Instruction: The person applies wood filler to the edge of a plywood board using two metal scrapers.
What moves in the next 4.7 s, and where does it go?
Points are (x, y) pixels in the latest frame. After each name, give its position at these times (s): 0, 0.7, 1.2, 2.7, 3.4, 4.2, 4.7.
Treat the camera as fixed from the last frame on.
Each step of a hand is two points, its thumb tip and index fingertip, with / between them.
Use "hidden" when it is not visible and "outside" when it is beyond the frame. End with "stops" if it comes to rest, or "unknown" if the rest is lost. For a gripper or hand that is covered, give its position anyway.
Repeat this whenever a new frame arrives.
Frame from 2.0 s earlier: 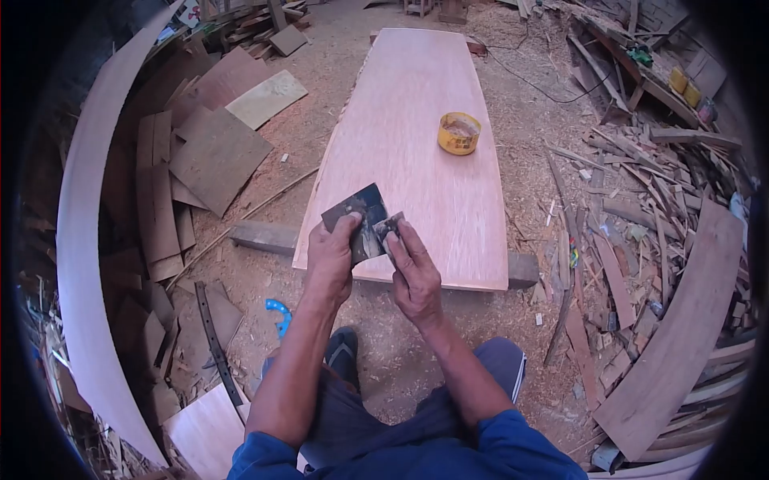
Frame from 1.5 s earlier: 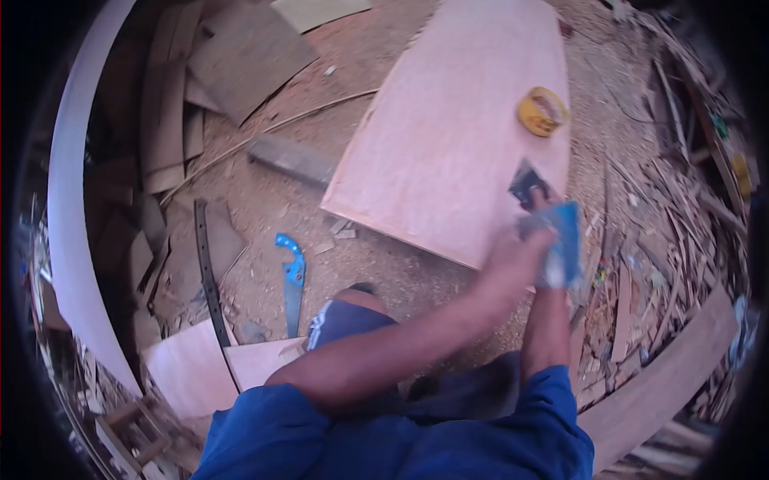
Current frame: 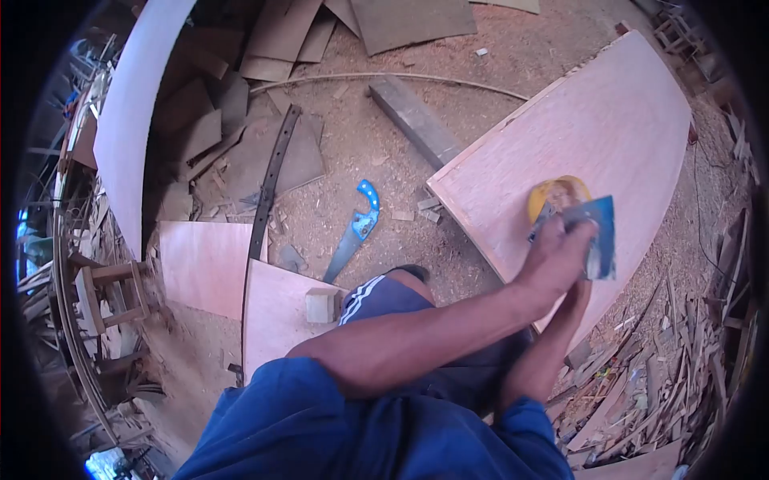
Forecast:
large metal scraper: (589, 236) (616, 176) (520, 146) (522, 100) (539, 119) (576, 155) (586, 152)
small dark metal scraper: (544, 223) (600, 282) (596, 258) (546, 203) (558, 201) (593, 181) (618, 194)
left hand: (592, 226)/(596, 230) (644, 160)/(625, 136) (513, 125)/(518, 127) (523, 82)/(529, 91) (542, 103)/(547, 111) (583, 140)/(587, 153) (598, 136)/(601, 154)
right hand: (578, 234)/(572, 221) (607, 292)/(607, 272) (599, 258)/(598, 251) (552, 197)/(553, 200) (566, 200)/(564, 201) (581, 196)/(597, 180) (601, 208)/(618, 187)

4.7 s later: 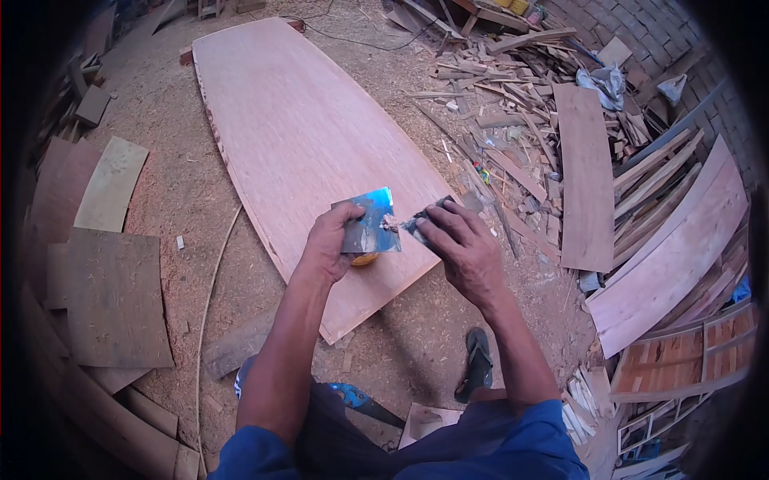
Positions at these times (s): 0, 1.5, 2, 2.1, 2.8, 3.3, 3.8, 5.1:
large metal scraper: (368, 222) (282, 213) (229, 204) (222, 203) (166, 360) outside hidden hidden
small dark metal scraper: (428, 221) (328, 340) (332, 290) (326, 260) (300, 280) (296, 283) (292, 282) (319, 315)
left hand: (358, 207)/(367, 203) (263, 203)/(271, 201) (208, 201)/(216, 196) (201, 201)/(209, 195) (151, 374)/(151, 366) outside outside outside
right hand: (434, 240)/(425, 221) (339, 351)/(336, 336) (334, 289)/(326, 279) (328, 258)/(322, 250) (308, 266)/(294, 281) (309, 272)/(298, 288) (299, 270)/(292, 283) (327, 308)/(318, 324)

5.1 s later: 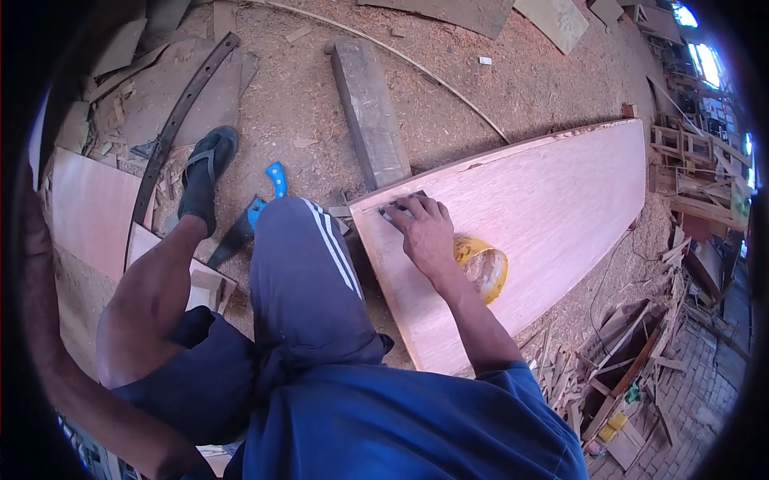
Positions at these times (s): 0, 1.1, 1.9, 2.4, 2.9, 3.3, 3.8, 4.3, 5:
small dark metal scraper: (402, 209) (400, 203) (446, 193) (461, 184) (477, 173) (485, 171) (501, 167) (514, 170) (524, 161)
right hand: (410, 222)/(390, 204) (407, 221)/(390, 202) (459, 203)/(444, 191) (475, 195)/(458, 180) (483, 186)/(472, 172) (495, 186)/(481, 169) (506, 182)/(495, 165) (517, 183)/(509, 166) (528, 177)/(524, 155)

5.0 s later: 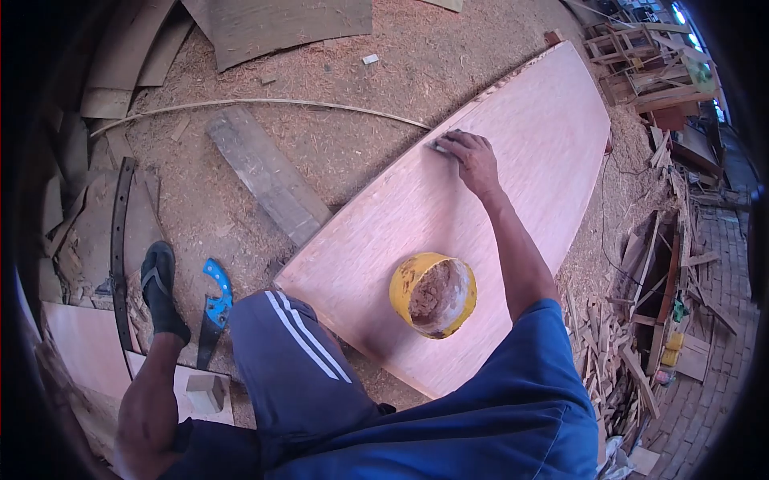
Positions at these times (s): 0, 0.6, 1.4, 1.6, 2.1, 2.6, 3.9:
large metal scraper: hidden hidden hidden hidden (113, 65) (351, 56) (358, 96)
small dark metal scraper: (443, 145) (439, 145) (416, 167) (449, 146) (393, 162) (255, 289) (362, 123)
right hand: (457, 159)/(439, 138) (451, 164)/(431, 143) (429, 177)/(420, 167) (453, 157)/(446, 141) (393, 168)/(395, 168) (264, 301)/(264, 294) (342, 163)/(370, 101)

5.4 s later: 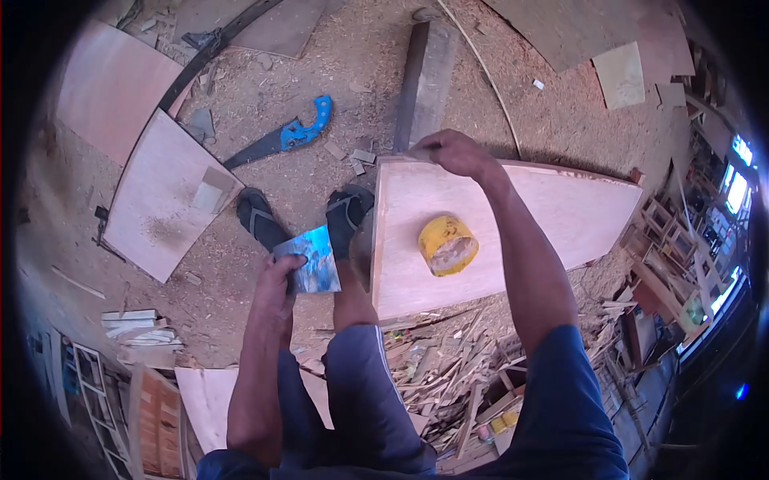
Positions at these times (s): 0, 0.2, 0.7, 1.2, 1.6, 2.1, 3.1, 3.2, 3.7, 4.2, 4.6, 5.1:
large metal scraper: (309, 260) (320, 249) (323, 227) (292, 223) (254, 237) (228, 261) (205, 271) (203, 270) (197, 268) (196, 266) (191, 267) (213, 251)
small dark metal scraper: (419, 154) (397, 149) (389, 158) (386, 154) (383, 144) (378, 160) (365, 169) (367, 166) (367, 173) (366, 180) (387, 147) (394, 165)
left hand: (301, 259)/(305, 249) (311, 249)/(315, 241) (311, 226)/(319, 217) (277, 224)/(288, 213) (240, 240)/(248, 228) (217, 269)/(225, 261) (198, 275)/(201, 262) (196, 275)/(199, 262) (192, 272)/(194, 262) (190, 270)/(193, 262) (185, 272)/(188, 262) (203, 258)/(211, 249)
right hand: (423, 153)/(418, 149) (409, 146)/(398, 143) (400, 159)/(388, 156) (400, 150)/(389, 150) (391, 139)/(382, 136) (393, 166)/(372, 158) (361, 158)/(369, 162) (361, 158)/(371, 162) (360, 168)/(371, 171) (359, 176)/(371, 177) (396, 137)/(382, 140) (404, 163)/(387, 157)

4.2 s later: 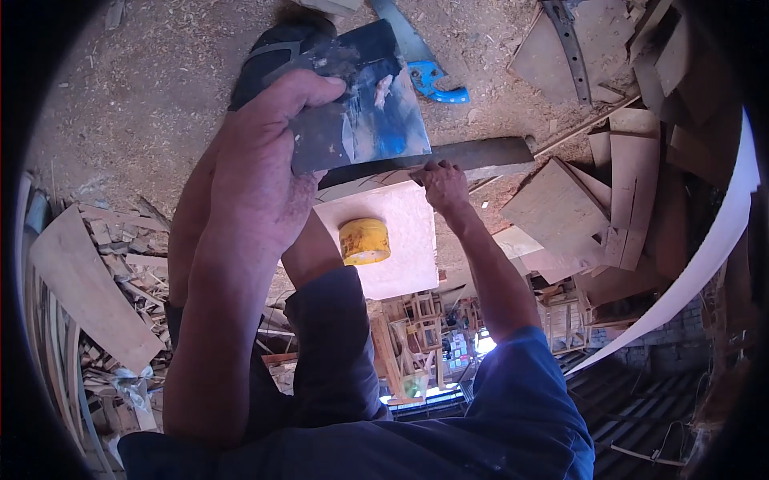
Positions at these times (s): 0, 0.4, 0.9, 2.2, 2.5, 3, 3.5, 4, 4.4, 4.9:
large metal scraper: (354, 100) (372, 103) (389, 122) (431, 160) (412, 170) (445, 288) (500, 397) (492, 454) (533, 470) (597, 427)
small dark metal scraper: (418, 176) (438, 167) (440, 192) (442, 189) (443, 170) (493, 256) (483, 420) (452, 434) (417, 412) (451, 400)
left hand: (323, 78)/(342, 73) (339, 80)/(359, 73) (370, 107)/(372, 102) (432, 148)/(428, 140) (415, 162)/(410, 151) (457, 295)/(449, 268) (497, 407)/(495, 395) (503, 457)/(502, 443) (539, 475)/(541, 463) (603, 435)/(601, 420)
right hand: (423, 173)/(418, 177) (452, 174)/(441, 160) (448, 201)/(442, 182) (445, 194)/(441, 181) (454, 169)/(449, 161) (491, 272)/(497, 249) (451, 434)/(492, 437) (432, 441)/(456, 442) (412, 418)/(424, 406) (451, 404)/(454, 394)

